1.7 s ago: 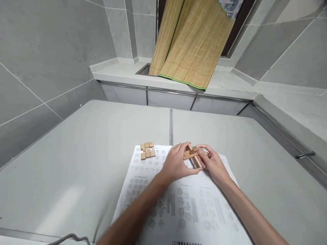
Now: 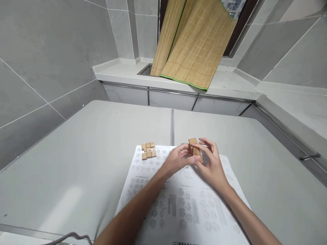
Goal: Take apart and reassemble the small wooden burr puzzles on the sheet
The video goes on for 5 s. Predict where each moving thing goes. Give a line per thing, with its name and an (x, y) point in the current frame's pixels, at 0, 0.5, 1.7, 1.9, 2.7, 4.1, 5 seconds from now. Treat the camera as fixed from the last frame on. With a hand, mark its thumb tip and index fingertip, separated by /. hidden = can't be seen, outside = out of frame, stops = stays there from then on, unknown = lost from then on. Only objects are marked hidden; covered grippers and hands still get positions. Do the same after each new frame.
light wooden block burr puzzle: (149, 150) (149, 150) (149, 150) (149, 150) (149, 150) (145, 152) (140, 149)
flat wooden piece with closed slot: (185, 146) (184, 147) (184, 162) (184, 163) hidden (153, 162) (153, 162)
flat wooden piece with C-shaped notch: (195, 148) (195, 147) (188, 153) (187, 153) (187, 159) (154, 159) (154, 159)
flat wooden piece with T-shaped notch: (198, 155) (202, 157) (202, 146) (202, 146) (194, 155) (161, 157) (161, 157)
left hand: (200, 159)/(199, 148) (202, 159)/(202, 151) (179, 149)/(180, 147) (179, 150)/(181, 146) (191, 165)/(193, 148) (142, 142)/(143, 139) (150, 155)/(143, 142)
right hand: (193, 157)/(192, 146) (200, 154)/(194, 148) (197, 149)/(192, 153) (197, 149)/(192, 153) (195, 151)/(193, 152) (192, 154)/(191, 159) (191, 157)/(191, 161)

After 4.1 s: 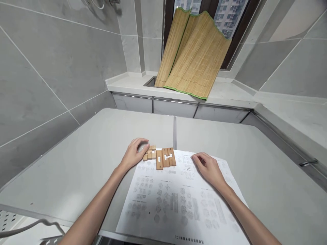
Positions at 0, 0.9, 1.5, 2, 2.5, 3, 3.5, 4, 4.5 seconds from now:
light wooden block burr puzzle: (150, 152) (146, 150) (182, 166) (194, 155) (194, 156) (194, 155) (201, 151) (197, 153) (197, 152)
flat wooden piece with closed slot: (159, 160) (159, 160) (159, 160) (157, 155) (148, 153) (148, 156) stops
left hand: (148, 144)/(149, 142) (155, 155)/(149, 144) (192, 179)/(187, 156) (187, 169)/(185, 149) (174, 162)/(178, 154) (191, 157)/(189, 165) (190, 155)/(188, 160) (187, 153)/(185, 161) (189, 154)/(190, 151)
right hand: (193, 156)/(192, 161) (193, 158)/(193, 163) (196, 154)/(180, 157) (200, 147)/(190, 148) (200, 148)/(190, 149) (194, 152)/(188, 150) (200, 147)/(194, 149) (196, 152)/(191, 152) (198, 148)/(196, 160)

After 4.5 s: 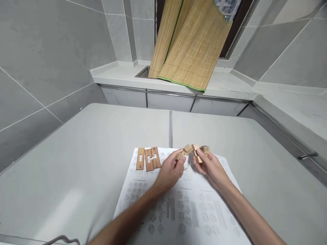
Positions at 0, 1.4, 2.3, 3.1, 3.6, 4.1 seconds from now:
light wooden block burr puzzle: (196, 152) (188, 154) (188, 159) (189, 163) (190, 163) (186, 156)
left hand: (186, 156)/(187, 151) (193, 162)/(184, 146) (198, 171)/(189, 152) (200, 177)/(194, 155) (203, 180)/(194, 156) (196, 168)/(184, 149)
right hand: (197, 148)/(195, 161) (203, 149)/(193, 150) (191, 160)/(193, 159) (193, 157)/(192, 163) (193, 157)/(195, 167) (199, 149)/(196, 152)

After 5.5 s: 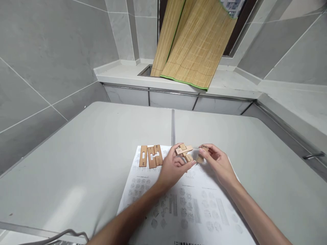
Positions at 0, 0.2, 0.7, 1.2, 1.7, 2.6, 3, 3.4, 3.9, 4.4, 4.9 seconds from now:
light wooden block burr puzzle: (185, 153) (186, 153) (188, 154) (189, 157) (190, 156) (202, 149) (204, 150) stops
flat wooden piece with C-shaped notch: (151, 157) (151, 157) (151, 157) (151, 157) (151, 157) (151, 157) (150, 159) (150, 158) (150, 159) (150, 160) (165, 174)
flat wooden piece with T-shaped notch: (158, 155) (158, 155) (158, 155) (158, 155) (158, 155) (158, 155) (157, 157) (158, 156) (158, 155) (159, 156) (175, 168)
left hand: (195, 162)/(184, 145) (196, 163)/(184, 146) (197, 166)/(186, 147) (194, 170)/(191, 149) (199, 169)/(190, 147) (191, 165)/(190, 152) (161, 168)/(157, 147) (156, 171)/(151, 144) (160, 170)/(156, 145) (161, 169)/(159, 146) (177, 188)/(177, 154)
right hand: (200, 149)/(199, 150) (199, 150)/(200, 150) (196, 156)/(197, 153) (194, 160)/(193, 158) (199, 153)/(194, 151) (208, 145)/(211, 156) (211, 147)/(216, 157) (212, 147)/(214, 152) (200, 159)/(199, 162) (183, 172)/(182, 177) (182, 171)/(182, 176)

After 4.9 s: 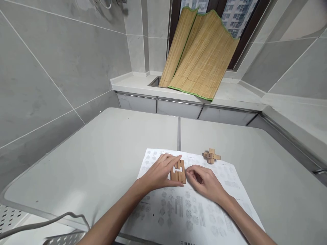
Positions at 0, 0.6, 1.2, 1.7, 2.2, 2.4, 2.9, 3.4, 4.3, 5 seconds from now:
flat wooden piece with closed slot: hidden (164, 165) (167, 157) (168, 153) (180, 163) (181, 162) (181, 162) (180, 159) (185, 166) (187, 167)
flat wooden piece with T-shaped notch: (182, 171) (182, 171) (184, 173) (184, 174) (182, 178) (183, 178) (184, 175) (183, 168) (183, 161) (183, 161)
left hand: (184, 189)/(184, 157) (167, 180)/(168, 157) (164, 160)/(165, 158) (164, 155)/(165, 157) (176, 161)/(177, 166) (176, 161)/(177, 166) (175, 162)/(181, 161) (174, 162)/(175, 164) (178, 170)/(182, 166) (175, 170)/(181, 168)
right hand: (189, 173)/(188, 179) (183, 183)/(181, 173) (185, 184)/(182, 174) (185, 184)/(182, 174) (184, 190)/(180, 178) (184, 190)/(181, 178) (186, 185)/(183, 174) (189, 179)/(183, 171) (189, 176)/(186, 173) (186, 177)/(184, 176)

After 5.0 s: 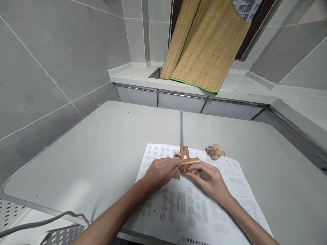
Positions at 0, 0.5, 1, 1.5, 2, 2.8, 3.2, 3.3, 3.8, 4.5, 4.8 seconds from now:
flat wooden piece with closed slot: (189, 163) (190, 163) (188, 162) (192, 160) (182, 159) (173, 154) (179, 159) (180, 159) (180, 160) (185, 167) (182, 167)
flat wooden piece with C-shaped notch: (176, 174) (176, 174) (176, 174) (176, 174) (176, 174) (183, 158) (186, 155) (187, 155) (188, 158) (182, 167) (189, 166)
flat wooden piece with T-shaped notch: (185, 157) (184, 158) (184, 157) (189, 154) (177, 156) (169, 152) (174, 155) (175, 155) (175, 156) (183, 159) (186, 162)
left hand: (177, 166)/(183, 164) (178, 169)/(186, 167) (178, 168)/(183, 165) (177, 160)/(179, 152) (176, 153)/(179, 158) (168, 147)/(169, 155) (173, 152)/(174, 159) (173, 152)/(174, 159) (174, 152)/(175, 160) (184, 168)/(185, 148) (186, 170)/(188, 151)
right hand: (188, 173)/(187, 172) (188, 173)/(188, 173) (190, 169)/(192, 165) (197, 164)/(193, 162) (191, 168)/(185, 169) (183, 168)/(186, 152) (191, 162)/(190, 150) (191, 162)/(189, 150) (188, 168)/(186, 151) (184, 175)/(183, 156) (192, 169)/(186, 158)

